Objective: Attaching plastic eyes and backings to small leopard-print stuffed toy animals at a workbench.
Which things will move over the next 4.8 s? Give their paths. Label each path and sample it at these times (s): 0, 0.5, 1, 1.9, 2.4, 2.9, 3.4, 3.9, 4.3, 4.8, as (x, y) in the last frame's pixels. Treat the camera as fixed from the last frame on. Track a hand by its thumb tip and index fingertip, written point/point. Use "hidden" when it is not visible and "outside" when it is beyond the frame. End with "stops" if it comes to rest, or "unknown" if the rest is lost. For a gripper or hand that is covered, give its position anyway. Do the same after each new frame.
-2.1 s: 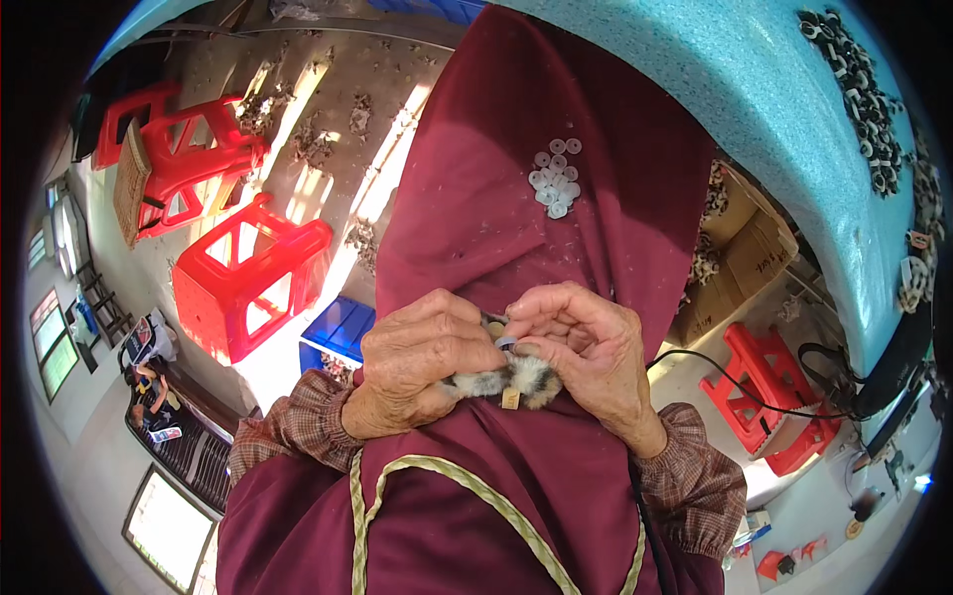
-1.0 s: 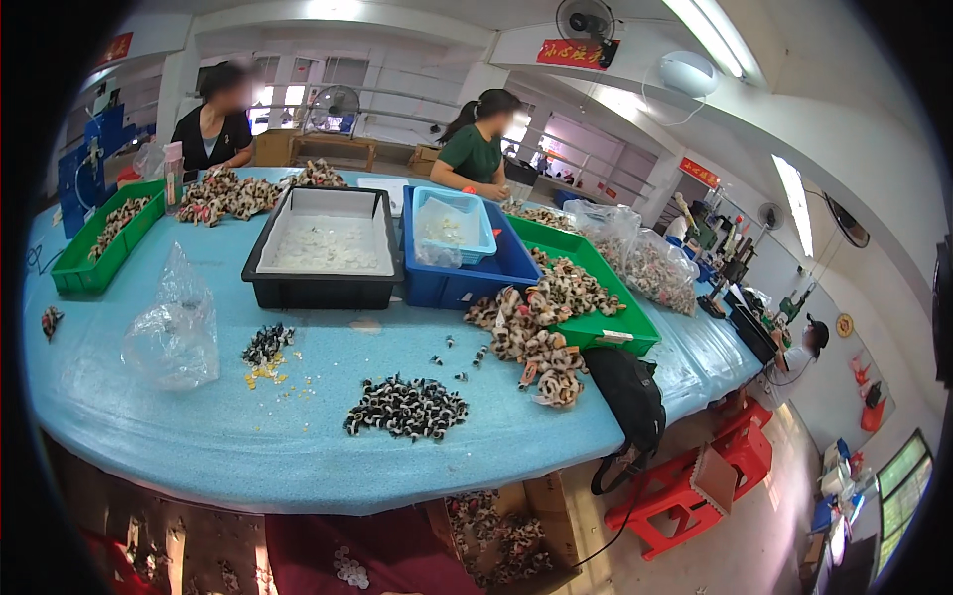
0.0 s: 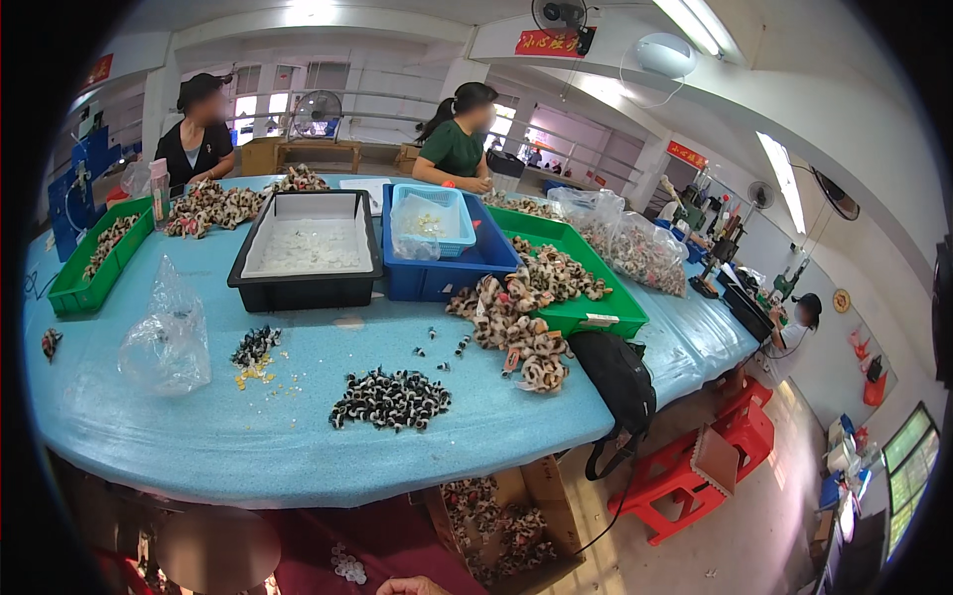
leopard-print plush toy with tan loop: hidden outside outside outside outside outside outside outside (355, 587) outside
black plastic toy eye: hidden hidden hidden hidden hidden hidden hidden hidden (372, 424) (384, 440)
left hand: outside outside outside outside outside/(381, 593) outside outside/(366, 581) outside/(359, 580) (353, 584)/(351, 567) (359, 591)/(354, 574)
right hand: outside (387, 584)/(387, 580) (421, 523)/(423, 514) (379, 584)/(373, 577) (376, 580)/(377, 579) (378, 582)/(375, 575) (376, 453)/(370, 445) (349, 429)/(346, 416) (378, 429)/(365, 415) (386, 442)/(376, 432)

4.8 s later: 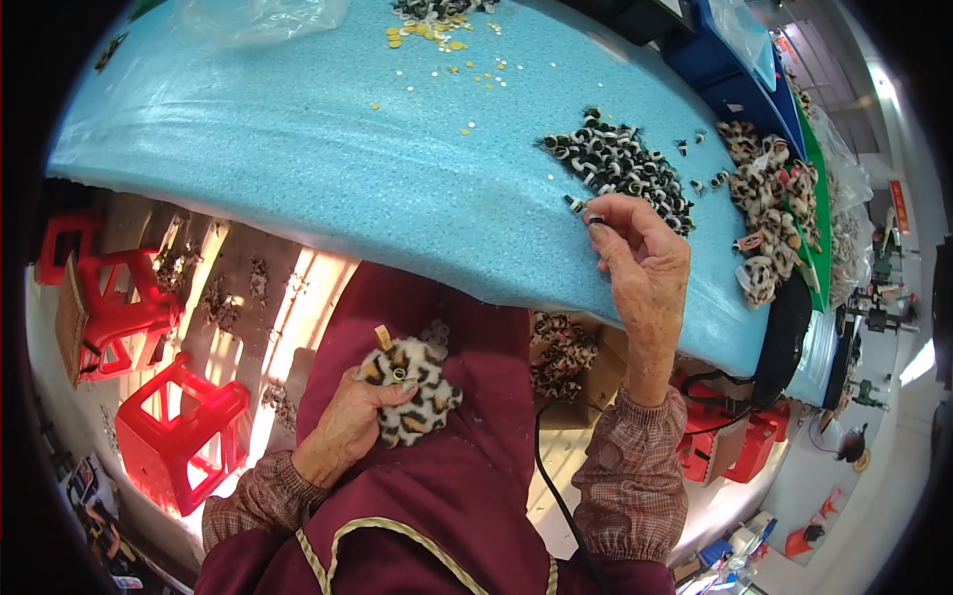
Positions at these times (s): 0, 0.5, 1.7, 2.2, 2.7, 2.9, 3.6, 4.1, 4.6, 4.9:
leopard-print plush toy with tan loop: (410, 390) (414, 376) (423, 394) (421, 394) (418, 384) (416, 380) (431, 438) (415, 489) (401, 469) (402, 470)
black plastic toy eye: (594, 220) (486, 361) (458, 375) (460, 375) (451, 390) (448, 395) hidden hidden hidden hidden
left hand: (410, 384)/(413, 353) (415, 367)/(418, 348) (426, 394)/(438, 360) (428, 393)/(438, 363) (427, 390)/(431, 363) (437, 400)/(434, 369) (447, 476)/(445, 433) (418, 490)/(422, 461) (391, 503)/(385, 488) (398, 499)/(399, 485)
right hand: (595, 224)/(590, 202) (484, 370)/(482, 346) (459, 377)/(456, 360) (461, 378)/(458, 361) (452, 398)/(451, 381) (451, 399)/(450, 382) (449, 429)/(440, 413) (440, 467)/(452, 466) (428, 505)/(438, 502) (436, 493)/(437, 494)

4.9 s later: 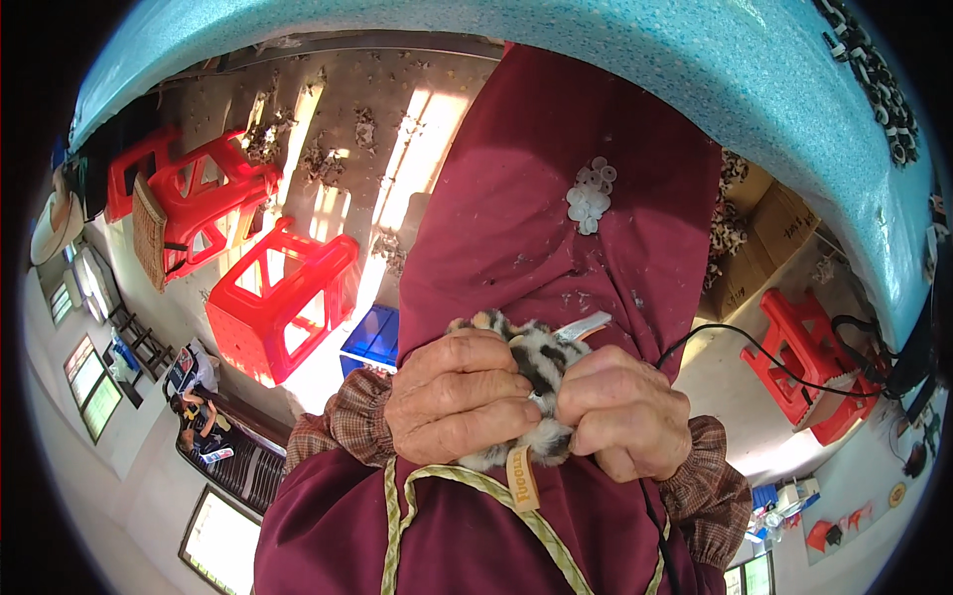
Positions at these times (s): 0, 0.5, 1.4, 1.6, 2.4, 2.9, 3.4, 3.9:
leopard-print plush toy with tan loop: (533, 384) (541, 386) (531, 378) (521, 395) (522, 380) (522, 362) (527, 348) (557, 337)
translucent plastic backing washer: hidden hidden (616, 185) (558, 291) (541, 344) hidden hidden hidden
left hand: (518, 418)/(525, 409) (535, 384)/(548, 356) (543, 385)/(559, 368) (521, 408)/(543, 393) (512, 374)/(537, 353) (523, 350)/(537, 317) (543, 355)/(537, 306) (526, 322)/(551, 302)
right hand: (570, 419)/(575, 434) (573, 385)/(586, 382) (636, 181)/(633, 150) (565, 280)/(569, 231) (551, 348)/(555, 303) (557, 347)/(570, 300) (561, 346)/(568, 332) (580, 300)/(592, 291)

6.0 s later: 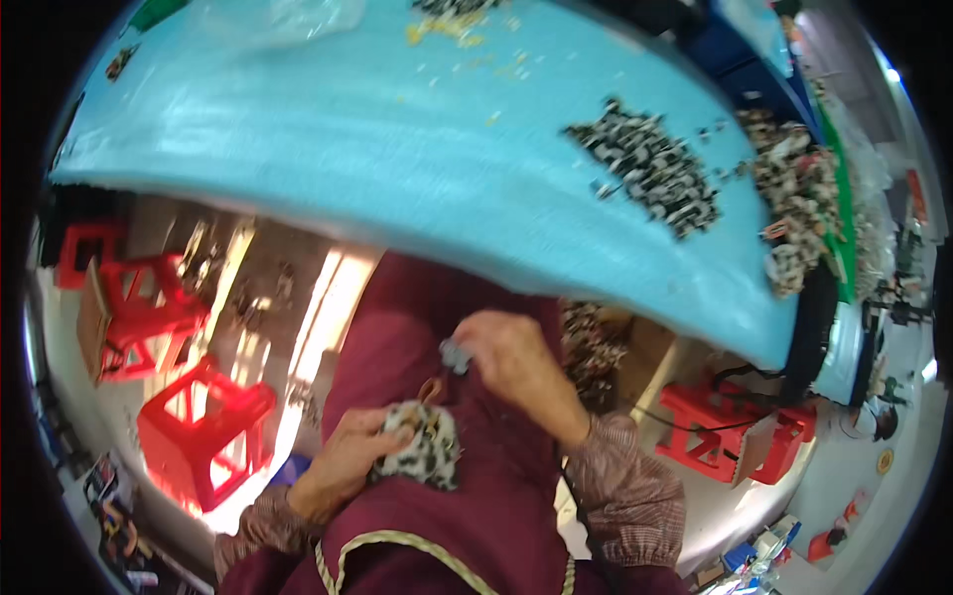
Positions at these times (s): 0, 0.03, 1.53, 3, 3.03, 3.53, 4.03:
leopard-print plush toy with tan loop: (418, 443) (417, 445) (434, 445) (459, 475) (459, 479) (431, 494) (444, 490)
left hand: (406, 432)/(422, 424) (405, 433)/(422, 425) (428, 418)/(445, 416) (429, 484)/(445, 460) (427, 485)/(443, 463) (423, 478)/(418, 470) (420, 492)/(423, 490)
right hand: (465, 350)/(462, 342) (455, 359)/(453, 351) (459, 445)/(451, 429) (468, 484)/(468, 458) (466, 488)/(469, 463) (469, 510)/(461, 500) (455, 335)/(449, 328)

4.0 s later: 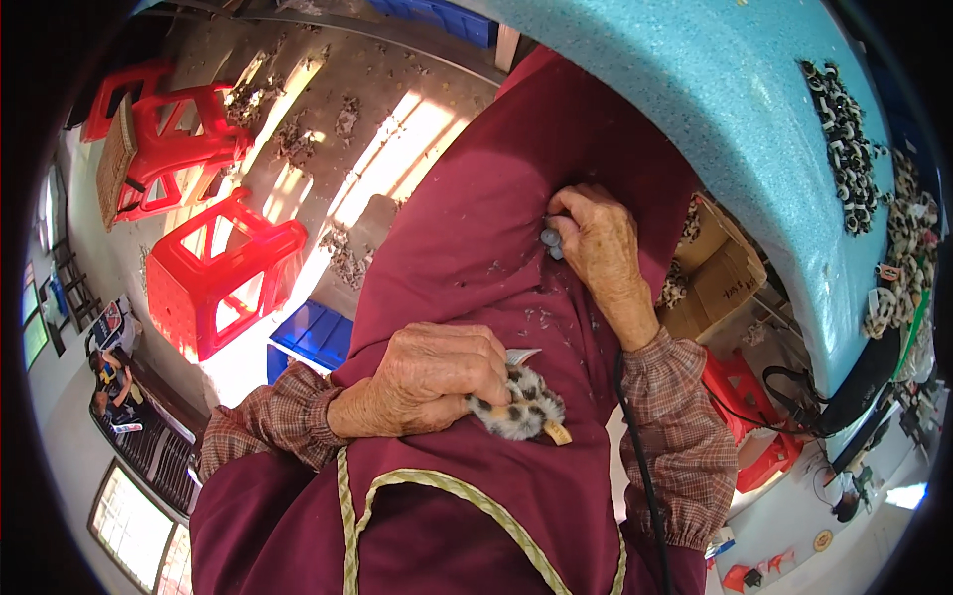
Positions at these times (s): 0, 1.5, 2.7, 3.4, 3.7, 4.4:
leopard-print plush toy with tan loop: (515, 403) (504, 373) (521, 375) (852, 371) hidden hidden
translucent plastic backing washer: (551, 225) (519, 342) hidden hidden hidden hidden
left hand: (481, 396)/(491, 398) (480, 360)/(514, 324) (455, 400)/(511, 359) (576, 302)/(583, 302) (568, 282)/(574, 285) (572, 268)/(571, 267)
right hand: (560, 212)/(556, 202) (523, 350)/(534, 327) (545, 331)/(541, 326) (875, 386)/(880, 380) unknown

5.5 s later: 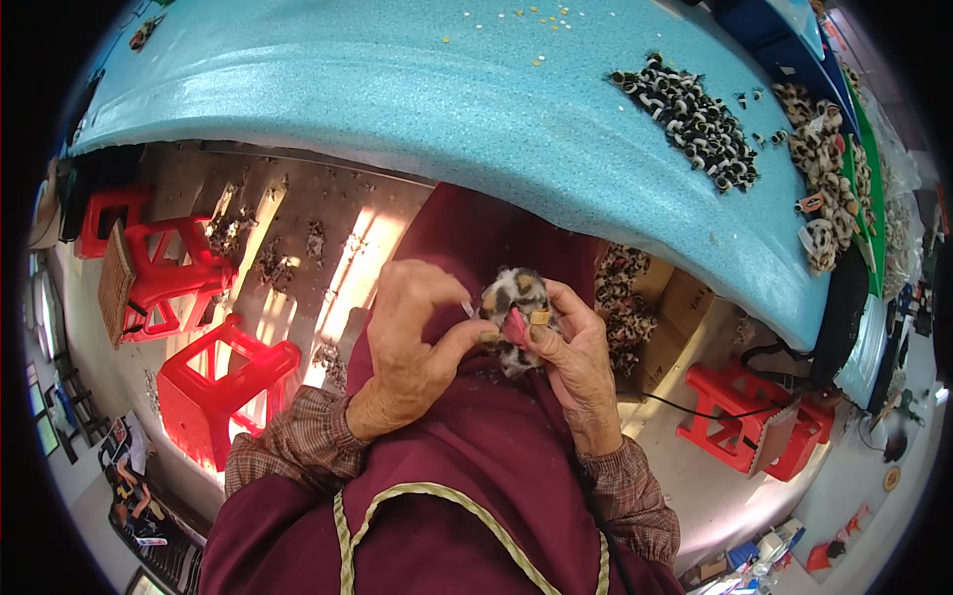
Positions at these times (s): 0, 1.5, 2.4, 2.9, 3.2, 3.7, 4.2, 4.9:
leopard-print plush toy with pink patch: (517, 318) (502, 363) (500, 342) (499, 350) (497, 354) (505, 356) (491, 364) (476, 373)
left hand: (488, 307)/(457, 276) (483, 337)/(492, 348) (500, 346)/(498, 353) (493, 374)/(489, 333) (506, 362)/(503, 329) (509, 373)/(488, 316) (486, 338)/(501, 345) (481, 355)/(491, 350)
right hand: (520, 329)/(519, 285) (489, 363)/(503, 344) (497, 345)/(516, 319) (521, 343)/(526, 318) (516, 341)/(519, 322) (539, 353)/(536, 352) (552, 338)/(546, 321) (515, 351)/(509, 348)

